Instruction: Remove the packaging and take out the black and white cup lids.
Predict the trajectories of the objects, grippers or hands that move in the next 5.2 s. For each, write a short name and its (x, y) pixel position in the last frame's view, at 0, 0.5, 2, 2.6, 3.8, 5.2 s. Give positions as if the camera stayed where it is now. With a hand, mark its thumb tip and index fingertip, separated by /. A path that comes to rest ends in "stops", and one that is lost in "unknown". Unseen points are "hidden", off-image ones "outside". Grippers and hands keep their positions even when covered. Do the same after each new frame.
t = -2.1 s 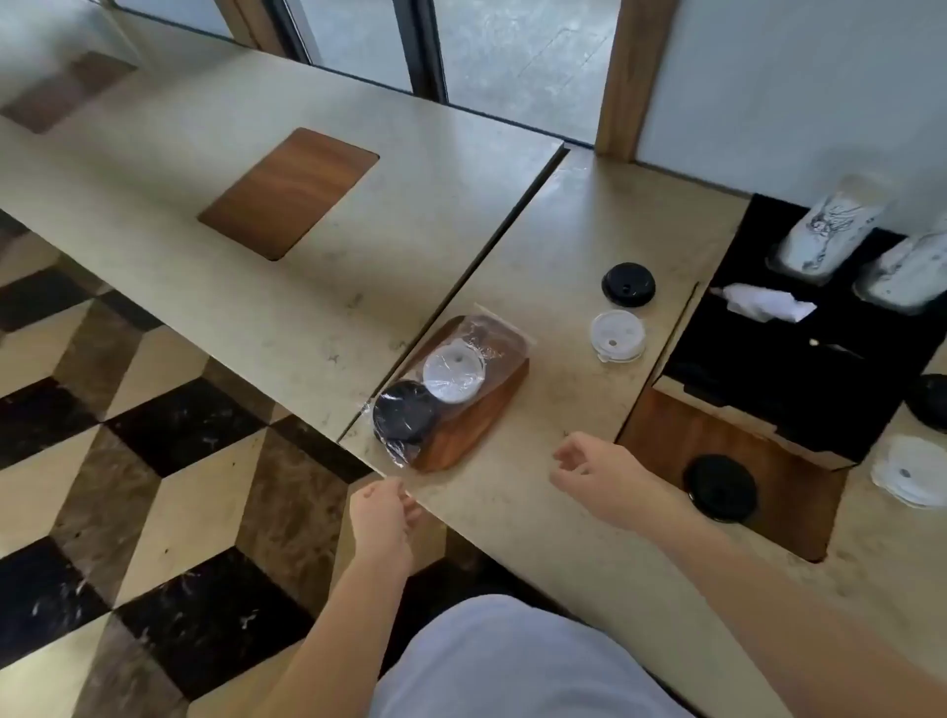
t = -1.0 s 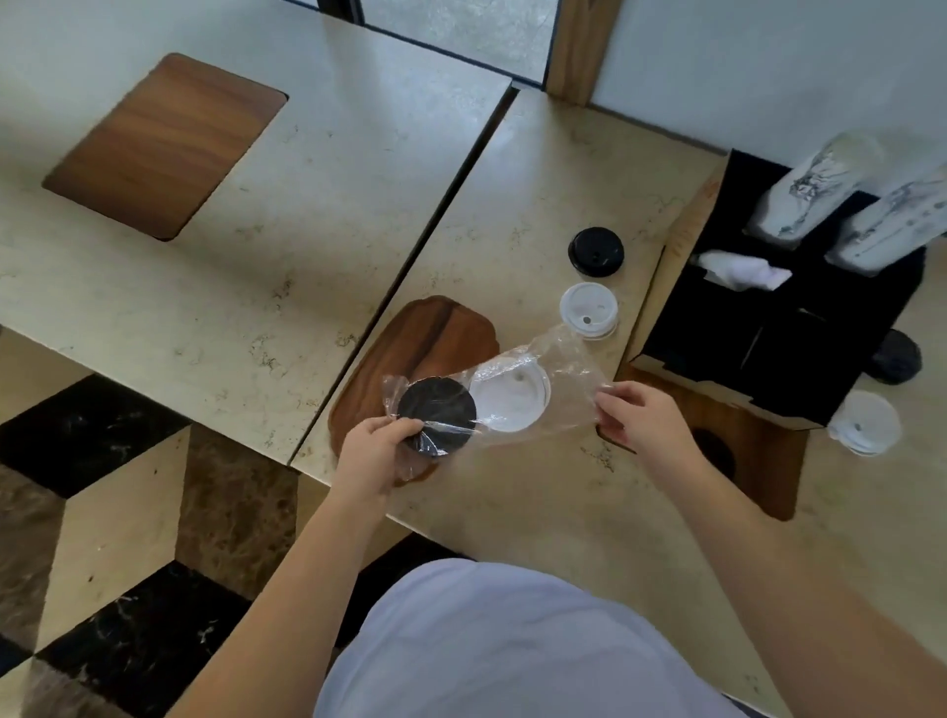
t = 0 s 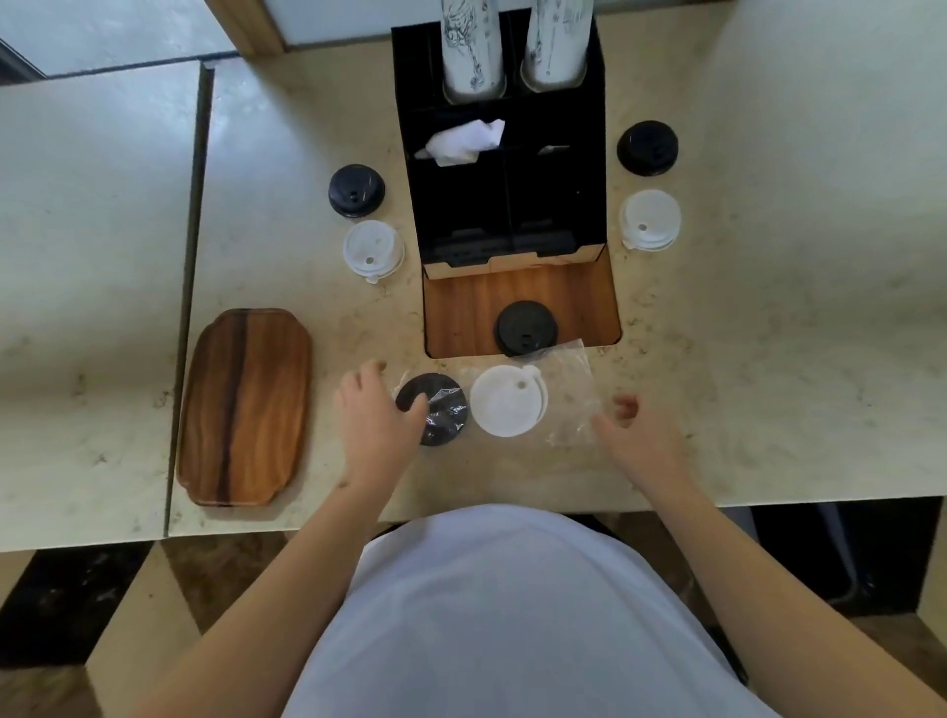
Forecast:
clear plastic bag: (500, 400) (506, 397) (513, 400) (503, 401) (517, 397) (523, 399)
stack of white cup lids: (507, 400) (524, 397) (508, 399) (508, 399) (520, 397) (545, 216)
left hand: (421, 399)/(387, 370) (525, 432)/(519, 367) (446, 446)/(438, 363) (445, 446)/(438, 370) (444, 442)/(441, 367) (437, 442)/(438, 371)
right hand: (594, 413)/(612, 401) (569, 395)/(589, 404) (604, 388)/(593, 381) (556, 395)/(551, 394) (535, 384)/(541, 380) (570, 229)/(568, 210)

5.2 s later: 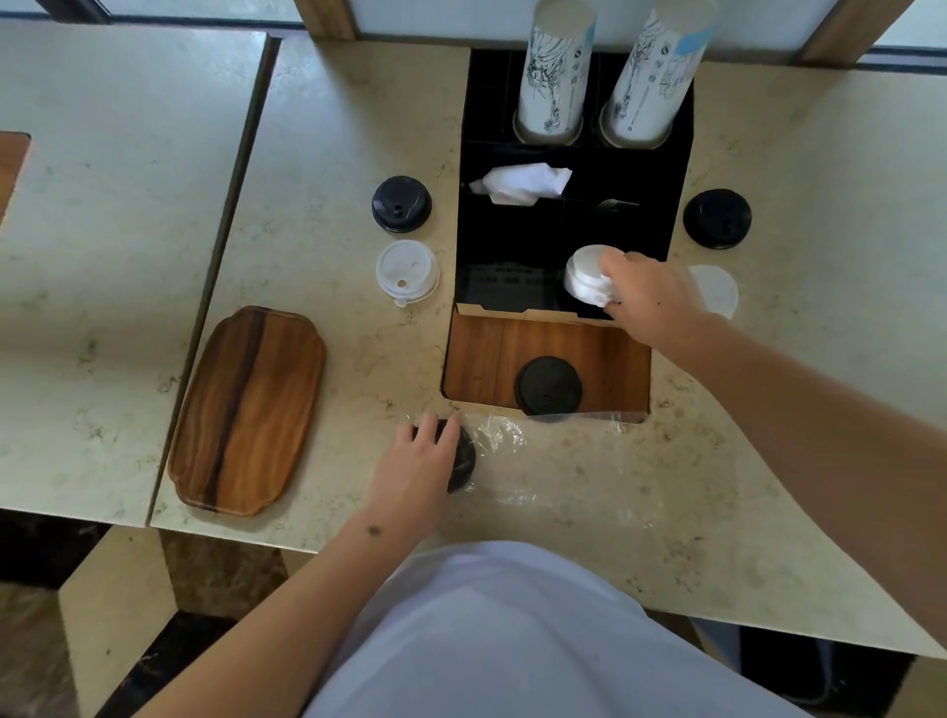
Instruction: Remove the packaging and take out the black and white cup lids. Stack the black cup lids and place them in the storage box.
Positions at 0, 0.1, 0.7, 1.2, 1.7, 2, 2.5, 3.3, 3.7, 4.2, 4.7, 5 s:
clear plastic bag: (533, 466) (532, 467) (535, 460) (534, 466) (530, 474) (519, 460) (515, 464) (425, 433) (476, 437) (491, 452) (475, 443) (441, 449)
stack of black cup lids: (445, 454) (445, 455) (446, 453) (458, 461) (466, 467) (469, 450) (464, 459) (562, 388) (521, 288) (509, 269) stops
left hand: (436, 490)/(451, 416) (435, 489)/(451, 416) (441, 488)/(452, 418) (464, 499)/(456, 424) (462, 461)/(417, 414) (430, 444)/(408, 428) (416, 451)/(418, 456) (319, 447)/(318, 447) (357, 433)/(357, 432) (375, 438)/(375, 446) (354, 450)/(356, 451) (335, 475)/(338, 473)
right hand: (618, 297)/(620, 277) (617, 300)/(612, 286) (652, 442)/(641, 444) (539, 492)/(527, 475) (498, 473)/(488, 476) (497, 451)/(491, 457) (486, 468)/(481, 463) (582, 389)/(582, 394) (517, 290)/(537, 275) (520, 291)/(511, 250) (519, 324)/(561, 341) (523, 420)/(524, 425)

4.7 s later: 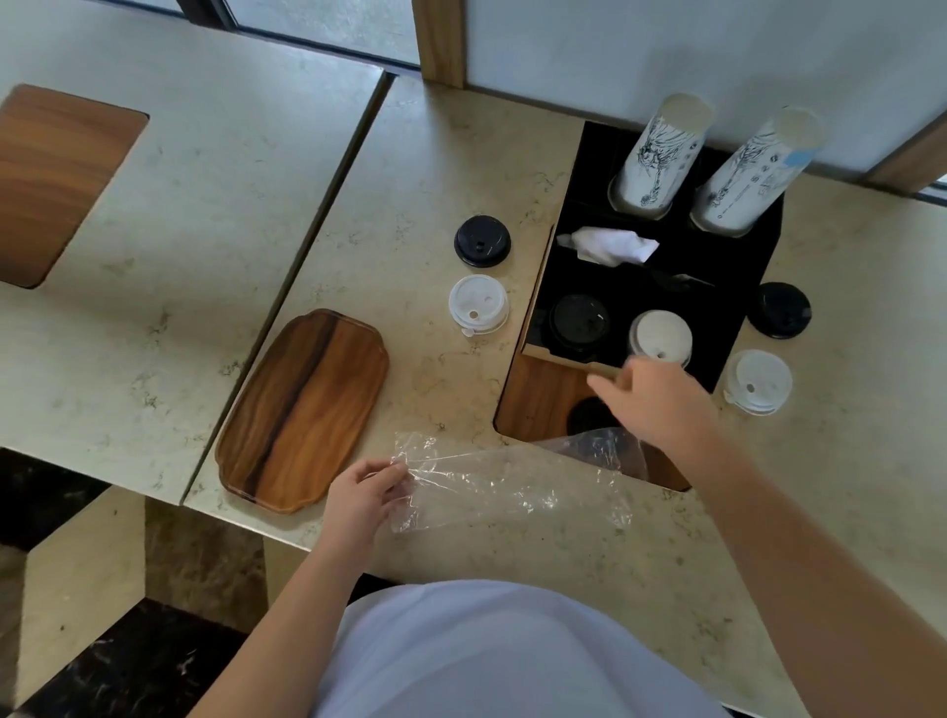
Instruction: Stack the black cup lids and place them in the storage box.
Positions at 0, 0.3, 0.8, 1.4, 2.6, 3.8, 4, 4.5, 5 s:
clear plastic bag: (518, 481) (486, 483) (398, 455) (402, 431) stops
stack of black cup lids: (593, 425) (593, 425) (593, 425) (593, 425) (607, 424) (715, 336) (706, 338) (662, 371) (609, 391)
stack of black cup lids: (780, 309) (780, 309) (780, 309) (780, 309) (780, 309) (777, 308) (776, 307) (757, 345) (774, 388)
left hand: (405, 467)/(404, 468) (384, 488)/(385, 487) (337, 551)/(342, 563) (328, 528)/(320, 539) (566, 402)/(554, 397) (712, 289)/(749, 311) (703, 292)/(741, 315) (686, 311)/(709, 328) (591, 346)/(647, 342)
right hand: (591, 375)/(626, 398) (579, 468)/(580, 473) (458, 372)/(462, 373) (505, 402)/(501, 387) (591, 454)/(624, 410) (754, 328)/(808, 291) (753, 323)/(809, 292) (727, 389)/(815, 307) (818, 367)/(750, 372)

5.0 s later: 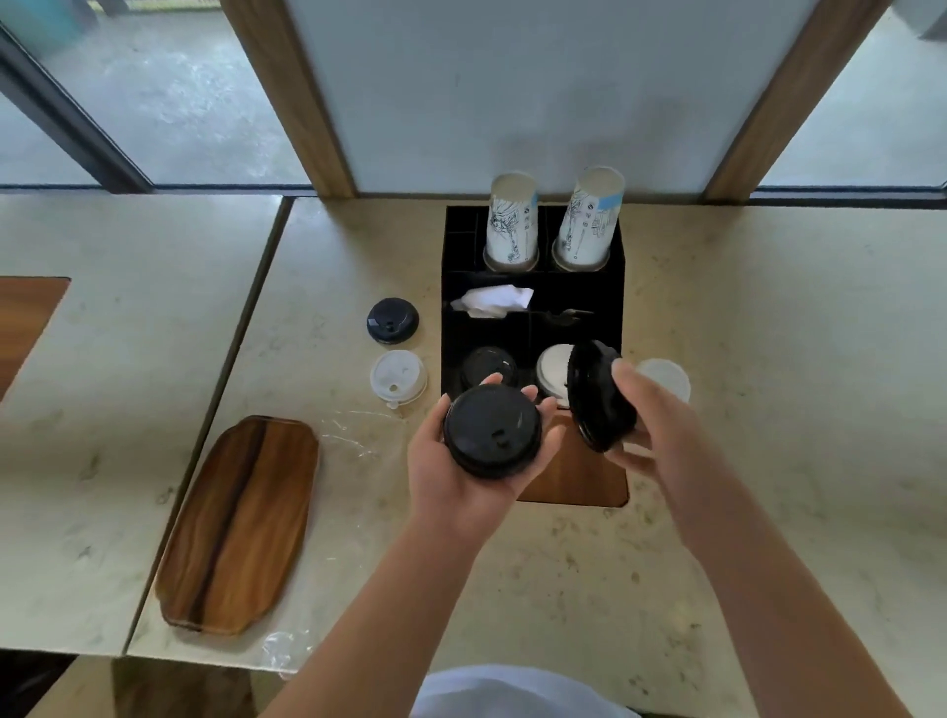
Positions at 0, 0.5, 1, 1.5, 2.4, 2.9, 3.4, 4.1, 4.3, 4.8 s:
stack of black cup lids: (491, 429) (409, 443) (387, 427) (350, 405) (304, 394) (346, 425) hidden hidden hidden hidden
stack of black cup lids: (598, 394) (426, 430) (405, 415) (367, 396) (321, 388) (366, 415) hidden hidden hidden hidden
stack of black cup lids: (392, 320) (392, 320) (392, 320) (392, 320) (331, 308) (370, 395) (457, 461) (492, 424) (492, 400) (475, 369)
left hand: (465, 394)/(513, 379) (395, 410)/(445, 398) (378, 390)/(424, 370) (353, 368)/(400, 363) (291, 361)/(334, 352) (346, 371)/(395, 367) (442, 413)/(486, 425) (477, 381)/(522, 397) (476, 374)/(502, 382) (466, 388)/(464, 383)
right hand: (612, 369)/(588, 385) (392, 464)/(456, 389) (379, 440)/(414, 382) (344, 403)/(357, 360) (316, 326)/(335, 288) (360, 430)/(363, 356) (446, 499)/(455, 420) (467, 455)/(474, 398) (472, 429)/(486, 367) (487, 382)/(455, 338)

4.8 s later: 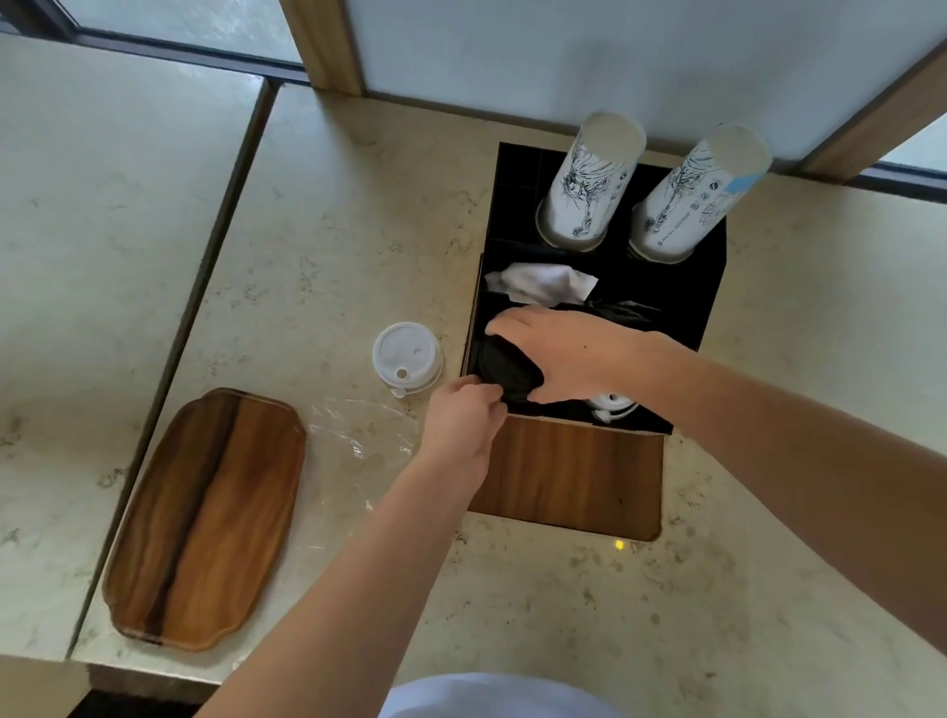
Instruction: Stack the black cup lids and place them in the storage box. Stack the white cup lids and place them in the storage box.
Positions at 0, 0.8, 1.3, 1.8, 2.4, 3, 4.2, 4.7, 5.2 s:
stack of white cup lids: (407, 357) (407, 357) (407, 357) (407, 357) (407, 357) (407, 357) (384, 316) (536, 433) (648, 471)
left hand: (497, 395)/(491, 382) (514, 368)/(518, 363) (486, 350)/(502, 352) (495, 354)/(505, 358) (504, 389)/(512, 380) (514, 411)/(497, 347) (415, 347)/(367, 295) (506, 383)/(547, 376) (622, 419)/(668, 424)
right hand: (523, 390)/(489, 326) (549, 392)/(496, 347) (511, 398)/(506, 320) (525, 393)/(494, 333) (536, 389)/(520, 318) (522, 359)/(524, 322) (399, 326)/(424, 287) (560, 431)/(545, 424) (714, 451)/(738, 438)

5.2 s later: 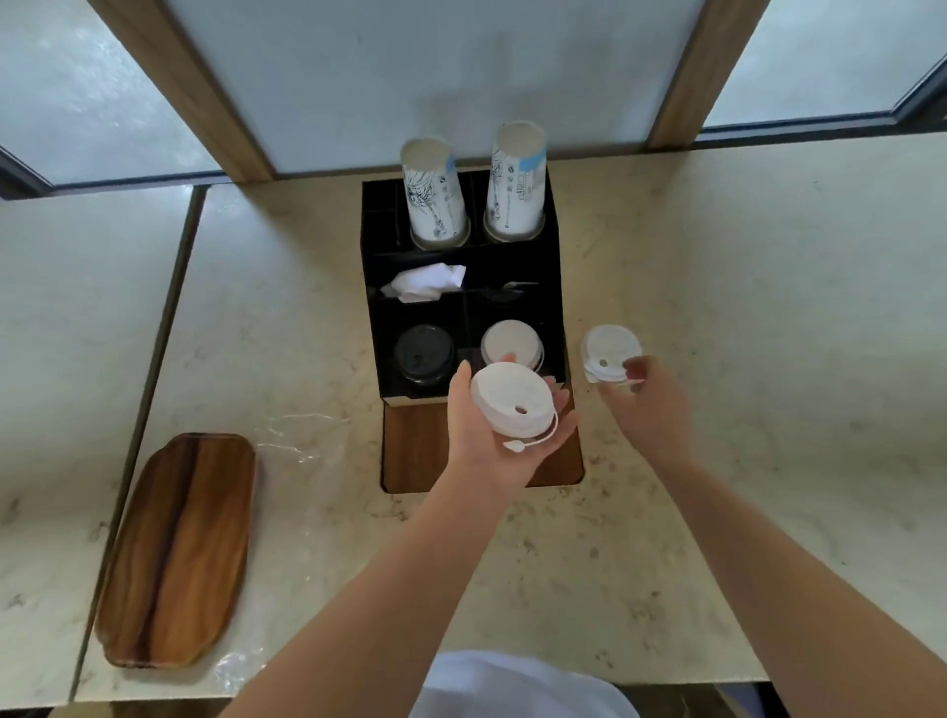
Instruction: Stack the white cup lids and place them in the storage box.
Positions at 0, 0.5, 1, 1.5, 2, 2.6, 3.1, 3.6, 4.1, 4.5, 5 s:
stack of white cup lids: (513, 401) (530, 410) (503, 439) (456, 498) hidden hidden hidden hidden hidden hidden hidden
stack of white cup lids: (611, 354) (606, 354) (542, 403) (460, 481) (368, 512) (361, 503) (390, 481) (460, 430) (503, 343) stops
left hand: (480, 363)/(527, 361) (492, 379)/(547, 382) (495, 392)/(538, 405) (427, 444)/(494, 450) (325, 476)/(393, 467) (318, 465)/(382, 453) (343, 446)/(413, 436) (443, 396)/(477, 399) (479, 375)/(475, 347) (494, 358)/(495, 341) (502, 363)/(504, 348)
right hand: (597, 383)/(620, 369) (589, 371)/(625, 324) (534, 452)/(565, 346) (447, 537)/(457, 410) (346, 582)/(346, 443) (330, 576)/(342, 438) (362, 549)/(366, 435) (430, 477)/(442, 391) (505, 381)/(505, 315) stops

